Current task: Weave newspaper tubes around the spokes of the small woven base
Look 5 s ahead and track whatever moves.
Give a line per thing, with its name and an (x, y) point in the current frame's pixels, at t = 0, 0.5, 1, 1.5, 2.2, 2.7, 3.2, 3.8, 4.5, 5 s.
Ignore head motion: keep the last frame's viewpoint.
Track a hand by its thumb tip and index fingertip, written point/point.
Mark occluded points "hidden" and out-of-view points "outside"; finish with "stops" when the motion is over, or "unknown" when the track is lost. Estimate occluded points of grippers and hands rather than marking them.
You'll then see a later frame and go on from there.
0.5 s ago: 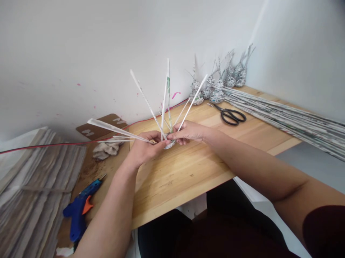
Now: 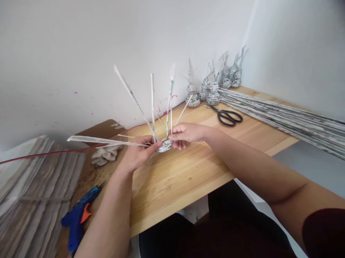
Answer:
small woven newspaper base with spokes: (165, 145) (166, 144) (166, 139) (176, 143) (170, 144) (169, 147) (168, 148) (168, 149) (167, 151) (167, 144)
left hand: (164, 144)/(159, 149) (167, 145)/(163, 149) (166, 143)/(164, 146) (179, 149)/(180, 152) (171, 140)/(167, 148) (170, 142)/(168, 148) (166, 140)/(168, 147) (167, 139)/(167, 147) (167, 138)/(167, 147) (161, 140)/(164, 141)
right hand: (165, 141)/(171, 143) (166, 145)/(174, 143) (176, 141)/(172, 131) unknown

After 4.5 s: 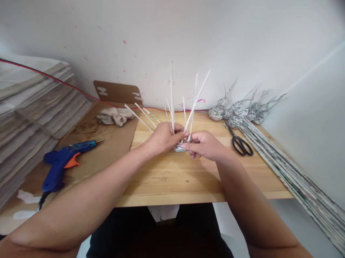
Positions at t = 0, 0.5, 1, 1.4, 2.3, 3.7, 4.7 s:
small woven newspaper base with spokes: (181, 145) (185, 139) (187, 137) (187, 140) (185, 140) (187, 138) (188, 138)
left hand: (189, 134)/(183, 142) (183, 132)/(183, 135) (183, 125)/(189, 126) (187, 134)/(184, 138) (187, 132)/(184, 138) (186, 135)/(184, 138) (190, 139)/(184, 137)
right hand: (179, 146)/(188, 151) (189, 138)/(194, 142) (192, 135)/(197, 140) (188, 140)/(193, 142) (189, 140)/(192, 142) (191, 134)/(195, 141) (189, 133)/(195, 141)

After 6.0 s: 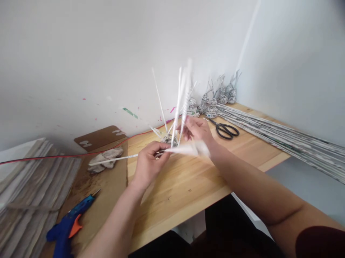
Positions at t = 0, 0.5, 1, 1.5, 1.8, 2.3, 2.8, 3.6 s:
blue hot glue gun: (64, 226) (64, 226) (64, 226) (64, 226) (64, 226) (64, 226) (63, 234) (170, 167)
left hand: (172, 151)/(172, 149) (164, 148)/(168, 147) (167, 150)/(169, 150) (167, 149)/(167, 150) (164, 144)/(163, 147) (165, 142)/(165, 148) (172, 147)/(172, 149) unknown
right hand: (184, 117)/(178, 130) (173, 128)/(174, 130) (169, 142)/(168, 141) (168, 140)/(173, 137) (170, 132)/(177, 135) (163, 145)/(169, 136) outside (152, 254)/(152, 198)

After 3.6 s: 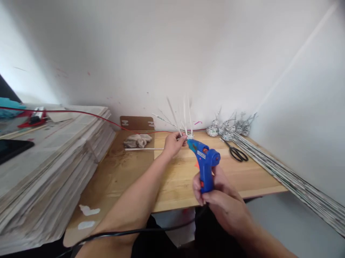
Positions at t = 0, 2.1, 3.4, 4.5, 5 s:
blue hot glue gun: (205, 158) (212, 155) (211, 153) (212, 155) (149, 154)
right hand: (202, 194)/(201, 167) (208, 161)/(205, 157) (207, 161)/(205, 158) (207, 163)/(207, 155) (155, 166)/(154, 153)

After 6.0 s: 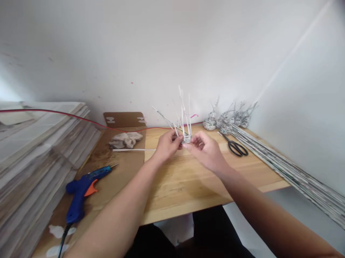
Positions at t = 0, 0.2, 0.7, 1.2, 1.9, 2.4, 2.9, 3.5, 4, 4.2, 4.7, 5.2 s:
small woven newspaper base with spokes: (185, 139) (187, 139) (188, 140) (189, 142) (191, 148) (189, 149) stops
left hand: (185, 138)/(182, 139) (187, 137)/(183, 138) (189, 140)/(183, 141) (189, 143)/(184, 144) (189, 149)/(186, 150) (187, 150)/(185, 150) (187, 150)/(185, 150) (190, 149)/(186, 150) (190, 147)/(186, 153) (191, 147)/(187, 153) (191, 144)/(186, 151) (192, 149)/(186, 152)
right hand: (183, 144)/(190, 143) (189, 145)/(190, 132) (189, 146)/(190, 141) (190, 147)/(188, 142) (188, 143)/(188, 146) (190, 148)/(190, 150) stops

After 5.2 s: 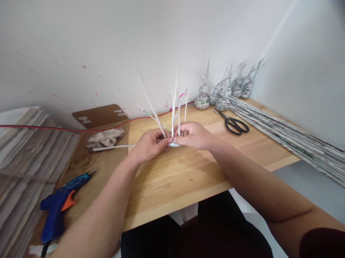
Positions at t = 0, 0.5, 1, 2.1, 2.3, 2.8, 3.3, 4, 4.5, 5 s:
small woven newspaper base with spokes: (174, 141) (171, 131) (171, 129) (168, 128) (169, 130) (185, 141) (183, 133) (233, 88) (173, 132) (168, 132)
left hand: (175, 139)/(171, 142) (168, 131)/(164, 131) (169, 132)/(164, 132) (160, 133)/(160, 131) (160, 135)/(160, 133) (174, 145)/(175, 145) (171, 133)/(167, 120) (156, 121)/(134, 100) (176, 133)/(167, 122) (173, 138)/(164, 115)
right hand: (174, 141)/(175, 141) (179, 126)/(177, 119) (174, 135)/(174, 124) (179, 118)/(180, 114) (179, 124)/(174, 123) (195, 138)/(187, 138) unknown

